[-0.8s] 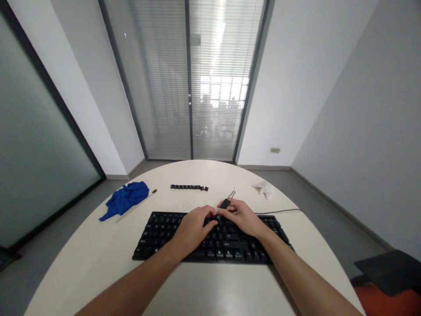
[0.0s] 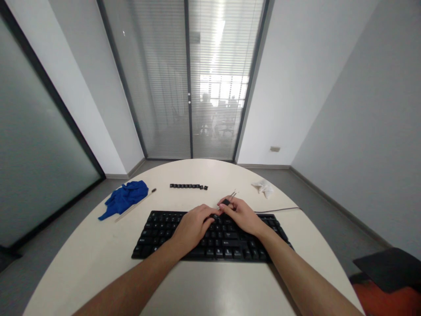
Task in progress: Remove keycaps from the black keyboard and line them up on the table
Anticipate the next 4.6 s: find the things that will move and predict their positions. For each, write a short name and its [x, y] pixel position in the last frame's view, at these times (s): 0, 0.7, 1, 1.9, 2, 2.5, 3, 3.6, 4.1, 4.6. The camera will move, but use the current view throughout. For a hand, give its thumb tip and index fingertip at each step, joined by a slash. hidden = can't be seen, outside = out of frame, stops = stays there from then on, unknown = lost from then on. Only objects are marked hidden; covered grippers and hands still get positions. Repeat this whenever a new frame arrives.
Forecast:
wire keycap puller with black handle: [226, 202] [227, 201] [233, 197] [232, 203] [233, 197] [219, 185] [213, 184] [223, 179] [237, 200] [230, 205]
black keycap: [216, 216] [215, 215] [212, 210] [216, 202] [219, 197] [213, 190] [209, 187] stops
left hand: [213, 219]/[221, 215] [216, 219]/[220, 215] [212, 214]/[215, 210] [212, 217]/[211, 211] [211, 217]/[212, 214] [211, 218]/[213, 218] [211, 217]/[213, 219] [217, 223]/[218, 216] stops
right hand: [220, 204]/[218, 207] [221, 204]/[219, 207] [226, 198]/[222, 199] [220, 204]/[218, 201] [222, 198]/[221, 196] [214, 191]/[215, 189] [210, 189]/[210, 186] [217, 176]/[216, 183] [226, 199]/[227, 207] [221, 205]/[221, 211]

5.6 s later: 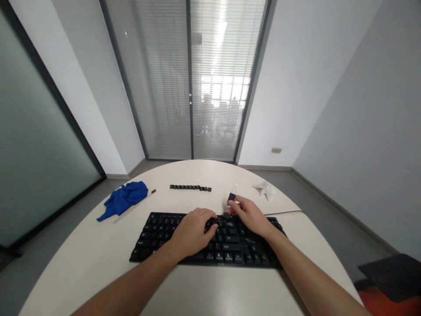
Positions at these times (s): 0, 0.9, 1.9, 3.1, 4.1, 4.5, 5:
wire keycap puller with black handle: [232, 198] [226, 208] [227, 209] [228, 204] [239, 207] [229, 191] [222, 189]
black keycap: hidden [217, 218] [216, 217] [219, 220] [222, 204] [219, 192] [215, 190]
right hand: [229, 201]/[229, 209] [221, 216]/[220, 216] [220, 217]/[218, 217] [223, 211]/[223, 200] [226, 207]/[222, 202] [222, 193]/[220, 191] [218, 192]/[216, 189]

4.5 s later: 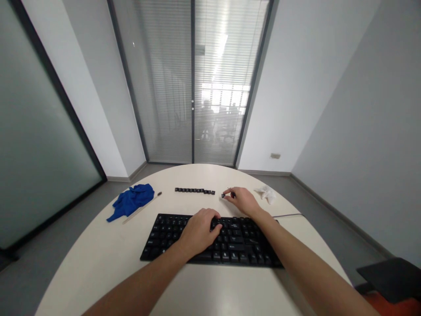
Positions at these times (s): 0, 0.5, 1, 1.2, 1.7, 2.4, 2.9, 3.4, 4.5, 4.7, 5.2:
wire keycap puller with black handle: [233, 194] [225, 192] [223, 193] [224, 193] [230, 188] [253, 208] [246, 205] [241, 207] [241, 203] [241, 204] [239, 207]
right hand: [226, 196]/[224, 194] [222, 195]/[219, 193] [220, 195]/[218, 190] [221, 195]/[218, 189] [226, 191]/[225, 184] [242, 207]/[243, 206] [240, 207]/[241, 207] [236, 211]/[235, 210] [236, 208]/[237, 208] [236, 208]/[237, 209] [235, 212]/[236, 213]

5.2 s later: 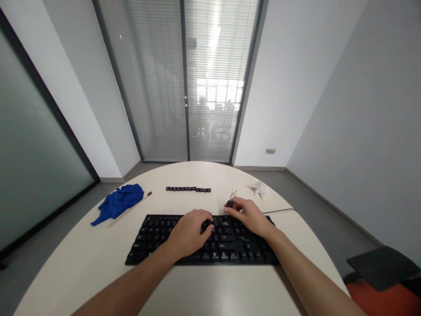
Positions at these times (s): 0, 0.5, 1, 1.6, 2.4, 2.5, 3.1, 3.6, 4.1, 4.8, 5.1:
wire keycap puller with black handle: [230, 204] [232, 205] [233, 202] [229, 204] [231, 213] [232, 213] [232, 212] [233, 210] [226, 219] [233, 214] [227, 197]
black keycap: hidden hidden hidden [219, 216] [215, 217] [216, 217] [214, 218] [215, 218] [213, 218] [217, 209] [219, 197]
right hand: [225, 209]/[227, 210] [227, 211]/[225, 211] [228, 207]/[229, 215] [223, 209]/[219, 211] [220, 215]/[215, 215] [220, 214]/[215, 215] [221, 213]/[215, 213] [221, 210]/[217, 210] [217, 222]/[211, 217] [223, 211]/[217, 206] [223, 198]/[220, 196]

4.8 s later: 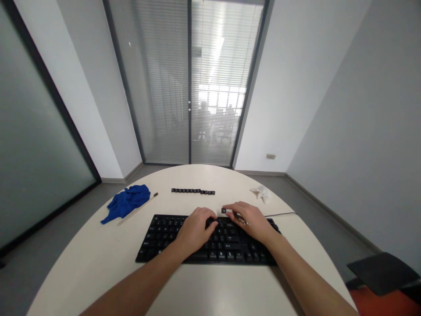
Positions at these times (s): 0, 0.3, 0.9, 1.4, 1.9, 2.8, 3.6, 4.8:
wire keycap puller with black handle: [238, 216] [231, 200] [225, 193] [224, 194] [228, 188] [241, 208] [246, 200] [233, 212]
black keycap: [224, 211] [224, 200] [218, 193] stops
black keycap: hidden hidden hidden hidden hidden hidden [239, 212] [222, 220]
left hand: [216, 223]/[217, 220] [215, 223]/[217, 222] [214, 223]/[217, 223] [215, 223]/[217, 223] [221, 231]/[222, 219] [221, 231]/[222, 222] [221, 229]/[222, 221] [220, 227]/[221, 220]
right hand: [228, 213]/[222, 208] [227, 201]/[225, 199] [222, 195]/[218, 192] [222, 194]/[218, 190] [225, 190]/[225, 185] [237, 214]/[238, 217] [240, 203]/[241, 210] [224, 216]/[219, 213]

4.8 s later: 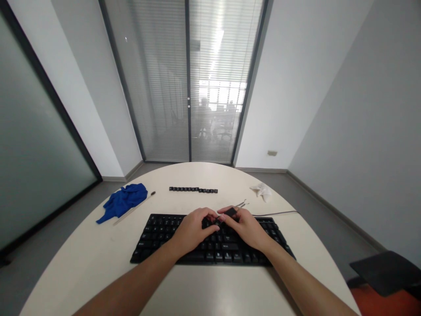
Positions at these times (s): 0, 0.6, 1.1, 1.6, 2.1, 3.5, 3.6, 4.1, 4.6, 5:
wire keycap puller with black handle: [230, 212] [230, 211] [230, 218] [232, 223] [243, 204] [225, 192] [224, 193] [249, 198] [252, 203] [245, 203]
black keycap: [219, 219] [220, 220] [213, 215] [214, 220] [231, 202] [220, 190] stops
left hand: [217, 227]/[218, 219] [218, 225]/[220, 220] [215, 218]/[214, 213] [219, 227]/[214, 219] stops
right hand: [221, 215]/[216, 212] [222, 212]/[219, 217] [221, 220]/[215, 216] [220, 224]/[213, 218] [235, 203]/[232, 200] [223, 193]/[221, 188] [223, 193]/[221, 186] [239, 199]/[237, 197] [245, 205]/[243, 211] [242, 209]/[242, 209]

